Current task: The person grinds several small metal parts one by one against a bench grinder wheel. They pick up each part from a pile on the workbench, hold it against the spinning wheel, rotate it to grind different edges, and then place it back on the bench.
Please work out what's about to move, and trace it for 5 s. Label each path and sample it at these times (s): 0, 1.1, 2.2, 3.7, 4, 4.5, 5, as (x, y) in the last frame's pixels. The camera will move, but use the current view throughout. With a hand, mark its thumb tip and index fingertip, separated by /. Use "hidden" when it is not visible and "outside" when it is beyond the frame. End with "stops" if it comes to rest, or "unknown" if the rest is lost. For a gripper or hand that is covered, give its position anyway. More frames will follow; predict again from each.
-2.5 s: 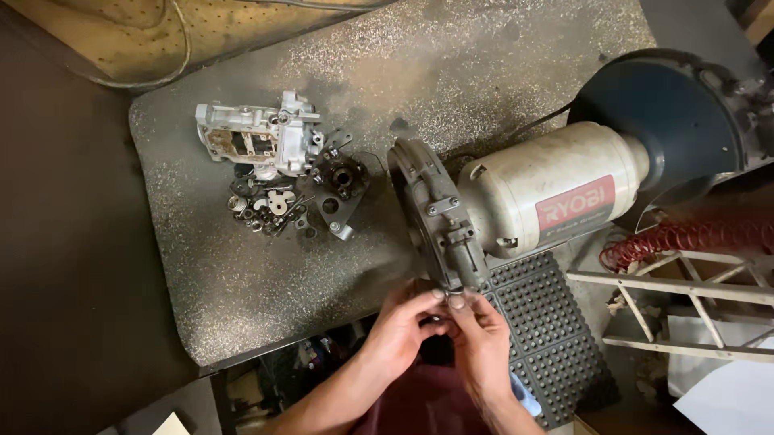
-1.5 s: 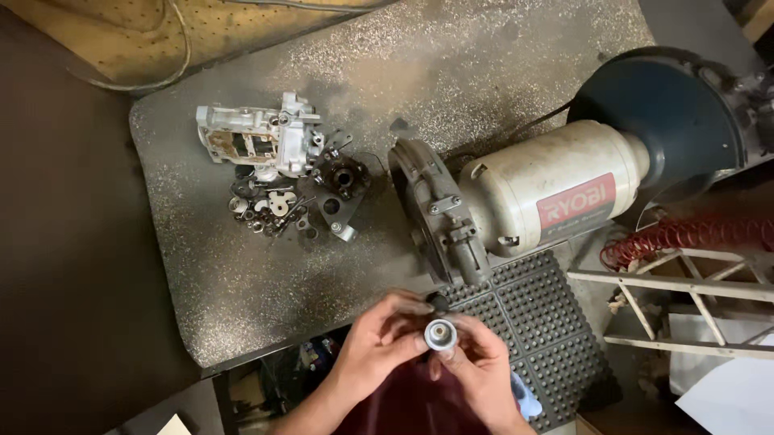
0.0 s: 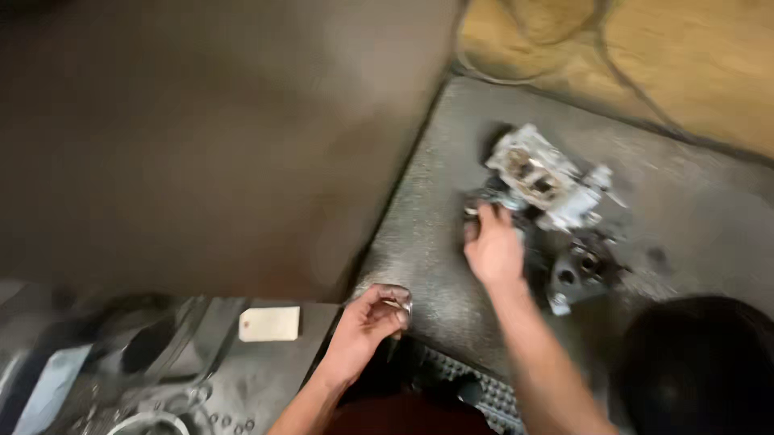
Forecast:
left hand: (405, 314)/(406, 300) outside outside outside outside outside outside
right hand: (473, 227)/(478, 208) outside outside outside outside outside outside

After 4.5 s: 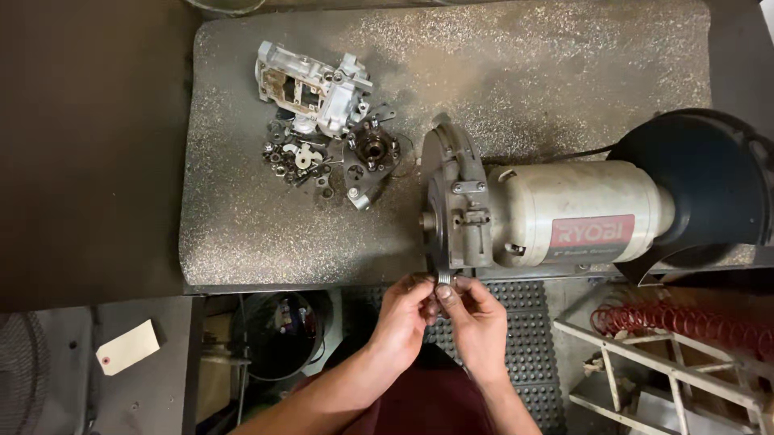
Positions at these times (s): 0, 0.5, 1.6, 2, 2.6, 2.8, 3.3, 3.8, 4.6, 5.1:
left hand: (435, 283)/(431, 286) (437, 284)/(433, 288) (440, 279)/(432, 293) (439, 280)/(432, 291) (440, 282)/(431, 296) (438, 280)/(431, 293) (437, 287)/(433, 298) (437, 293)/(432, 302) (439, 294)/(440, 299) (443, 282)/(438, 286)
right hand: (441, 291)/(443, 289) (442, 298)/(445, 294) (442, 293)/(444, 297) (440, 287)/(436, 293) (442, 288)/(440, 295) (439, 289)/(440, 297) (440, 295)/(440, 296) (437, 295)/(437, 301) (444, 308)/(445, 304) (448, 290)/(449, 291)

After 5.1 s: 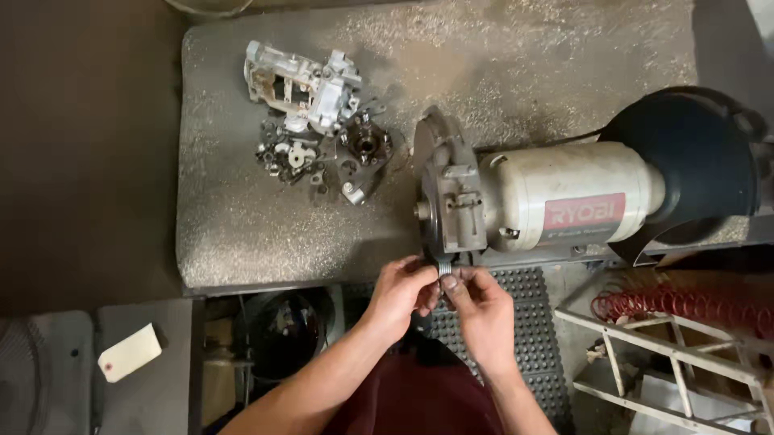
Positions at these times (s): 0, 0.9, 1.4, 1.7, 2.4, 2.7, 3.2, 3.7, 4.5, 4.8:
left hand: (441, 273)/(435, 277) (439, 275)/(427, 284) (421, 284)/(424, 271) (432, 285)/(430, 279) (433, 285)/(434, 278) (412, 276)/(413, 279) (436, 274)/(426, 295) (442, 276)/(444, 289) (430, 275)/(415, 290) (432, 276)/(419, 295)

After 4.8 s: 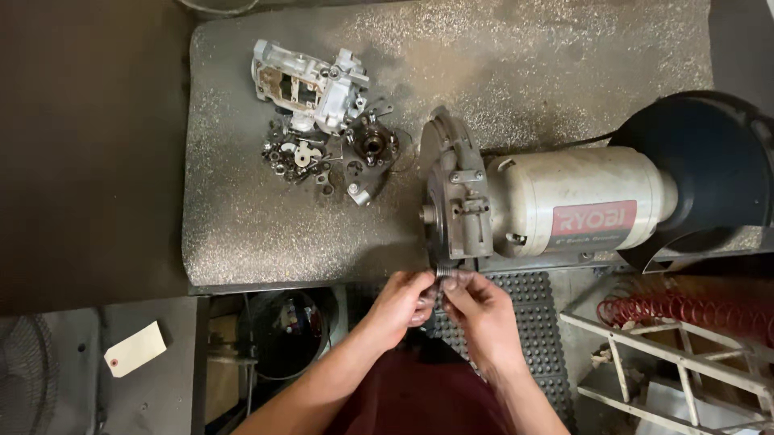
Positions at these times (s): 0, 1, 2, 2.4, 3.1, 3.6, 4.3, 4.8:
left hand: (437, 275)/(424, 294) (434, 269)/(431, 284) (435, 282)/(438, 278) (440, 282)/(442, 284) (438, 289)/(436, 270) (433, 267)/(430, 275) (428, 277)/(431, 282) (436, 272)/(439, 268)
right hand: (447, 282)/(445, 281) (438, 278)/(433, 278) (455, 298)/(454, 287) (448, 287)/(451, 285) (452, 295)/(452, 296) (447, 275)/(446, 270) (450, 282)/(445, 281) (446, 284)/(448, 283)

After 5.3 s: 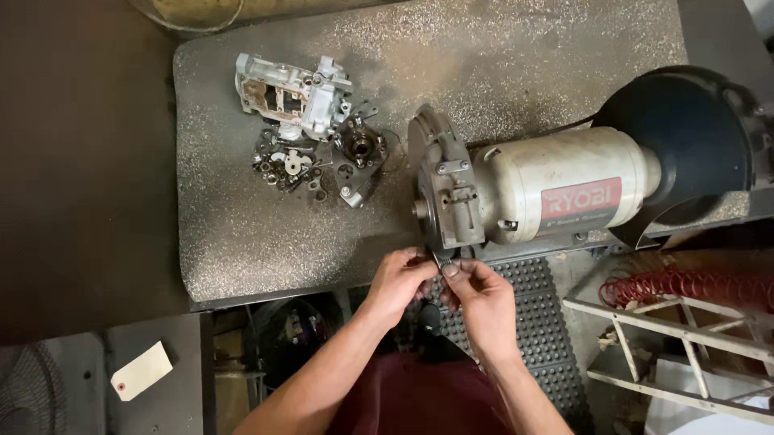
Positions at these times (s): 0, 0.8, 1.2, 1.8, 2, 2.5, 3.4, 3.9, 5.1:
left hand: (436, 271)/(434, 273) (437, 272)/(439, 271) (442, 276)/(436, 275) (435, 273)/(424, 282) (441, 274)/(440, 282) (441, 274)/(436, 271) (439, 267)/(437, 271) (435, 268)/(430, 276) (413, 340)/(408, 348)
right hand: (446, 269)/(446, 275) (451, 272)/(450, 275) (449, 273)/(445, 280) (446, 269)/(440, 293) (445, 278)/(439, 281) (453, 278)/(452, 284) (452, 268)/(448, 288) (446, 268)/(441, 291) (507, 385)/(494, 379)

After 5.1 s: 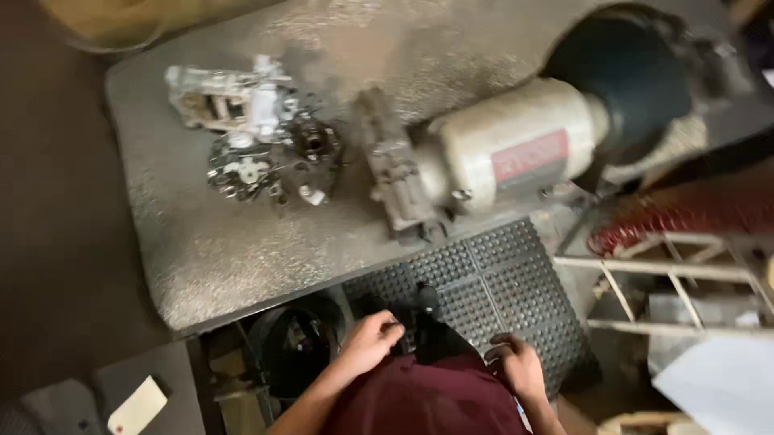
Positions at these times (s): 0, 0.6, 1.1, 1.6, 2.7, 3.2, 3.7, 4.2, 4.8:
coiled metal torsion spring: hidden hidden hidden hidden outside (417, 410) outside outside outside
left hand: (401, 328)/(397, 336) (524, 411)/(519, 411) outside outside outside (427, 397)/(417, 406) outside outside outside
right hand: (499, 353)/(487, 349) outside outside outside outside (413, 403)/(411, 405) outside outside outside

